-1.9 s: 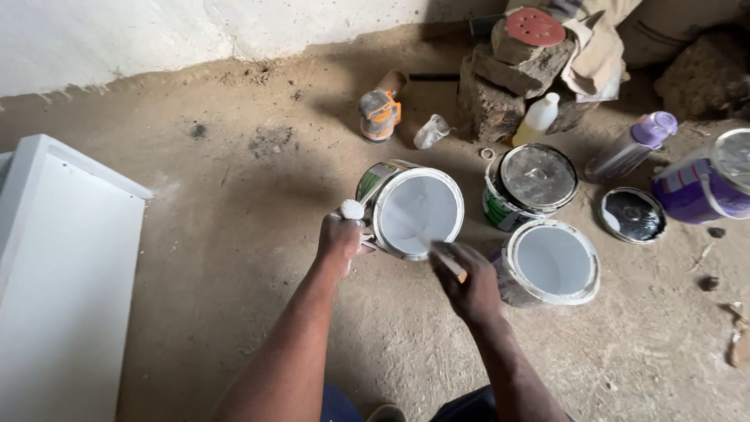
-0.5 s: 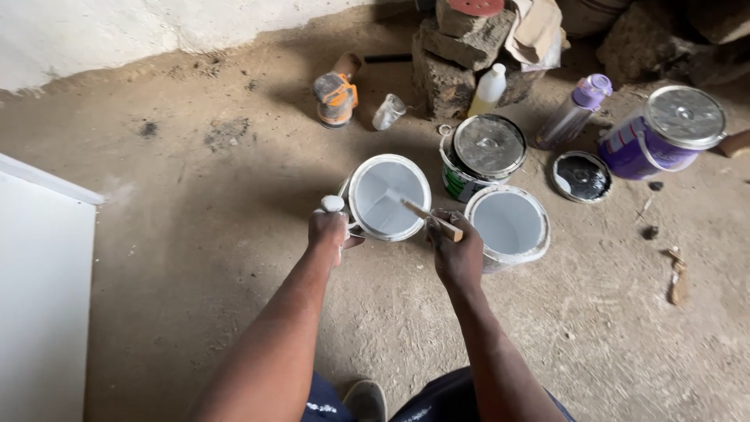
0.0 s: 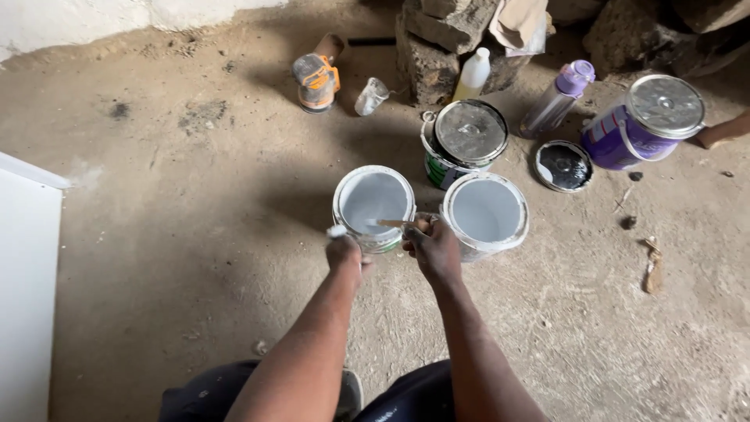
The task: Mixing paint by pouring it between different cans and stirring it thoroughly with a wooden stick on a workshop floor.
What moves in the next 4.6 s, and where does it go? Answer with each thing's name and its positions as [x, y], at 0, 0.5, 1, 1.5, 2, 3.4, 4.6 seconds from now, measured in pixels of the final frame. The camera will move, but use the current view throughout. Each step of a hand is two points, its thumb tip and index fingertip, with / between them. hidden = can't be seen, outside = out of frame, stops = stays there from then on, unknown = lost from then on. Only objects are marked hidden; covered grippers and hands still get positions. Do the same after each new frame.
open purple and white paint can: [483, 216] [482, 217] [480, 234] [519, 255] [462, 204] [292, 169] [315, 152]
wooden stirring stick: [396, 223] [399, 211] [399, 211] [399, 211] hidden [377, 218] [413, 206]
left hand: [340, 236]/[343, 238] [444, 243]/[444, 255] [453, 270]/[448, 272] [469, 251]/[466, 253] [398, 184]/[397, 187] [247, 164]/[236, 152] [272, 130]/[274, 124]
right hand: [409, 225]/[418, 217] [487, 258]/[489, 259] [509, 271]/[518, 265] [550, 273]/[552, 260] [487, 230]/[476, 220] [404, 216]/[405, 215] [435, 203]/[435, 204]

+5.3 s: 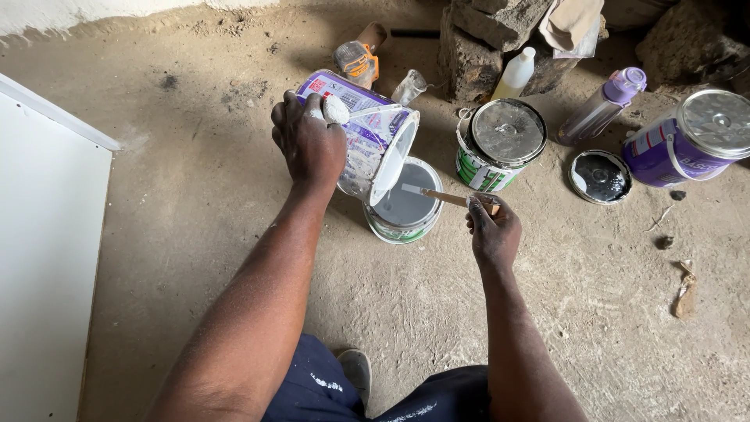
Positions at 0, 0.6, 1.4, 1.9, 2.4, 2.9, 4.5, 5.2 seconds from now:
open purple and white paint can: [360, 136] [362, 138] [366, 140] [362, 140] [349, 162] [345, 148] [526, 250] [523, 255]
wooden stirring stick: [449, 198] [460, 197] [467, 197] [465, 192] [471, 190] [452, 198] [409, 210] [425, 209]
left hand: [324, 107]/[324, 106] [325, 110]/[324, 105] [328, 118]/[326, 108] [322, 120]/[322, 112] [291, 154]/[292, 144] [292, 147]/[291, 145] [504, 251]/[493, 242] [366, 204]/[366, 205]
right hand: [472, 198]/[472, 198] [494, 197]/[491, 202] [502, 199]/[499, 204] [500, 197]/[497, 204] [508, 196]/[505, 204] [489, 195]/[486, 199] [435, 201]/[439, 196] [433, 200]/[428, 208]

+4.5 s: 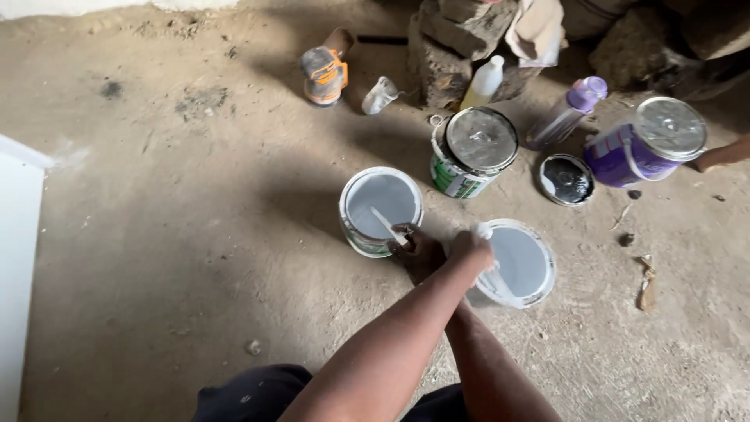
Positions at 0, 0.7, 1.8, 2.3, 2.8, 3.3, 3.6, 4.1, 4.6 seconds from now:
open green and white paint can: [381, 211] [386, 217] [416, 225] [403, 215] [380, 214] stops
open purple and white paint can: [511, 265] [512, 273] [512, 273] [512, 273] [494, 269] [501, 268] [510, 270] [526, 273] [526, 273]
wooden stirring stick: [390, 227] [408, 228] [433, 227] [426, 224] [409, 205] [409, 205] [409, 205] [409, 205] hidden
left hand: [487, 264]/[475, 255] [345, 224]/[344, 225] [377, 203]/[378, 200] [360, 206]/[361, 204] [434, 224]/[432, 224] [481, 276]/[482, 287] [492, 285]/[489, 286] [502, 269]/[496, 271] [454, 134]/[454, 144]
right hand: [418, 219]/[421, 212] [418, 220]/[413, 228] [454, 233]/[451, 228] [449, 236]/[456, 236] [531, 233]/[527, 237] [542, 256]/[536, 262] [561, 256]/[567, 253] [506, 225]/[511, 216] [475, 129]/[481, 147]

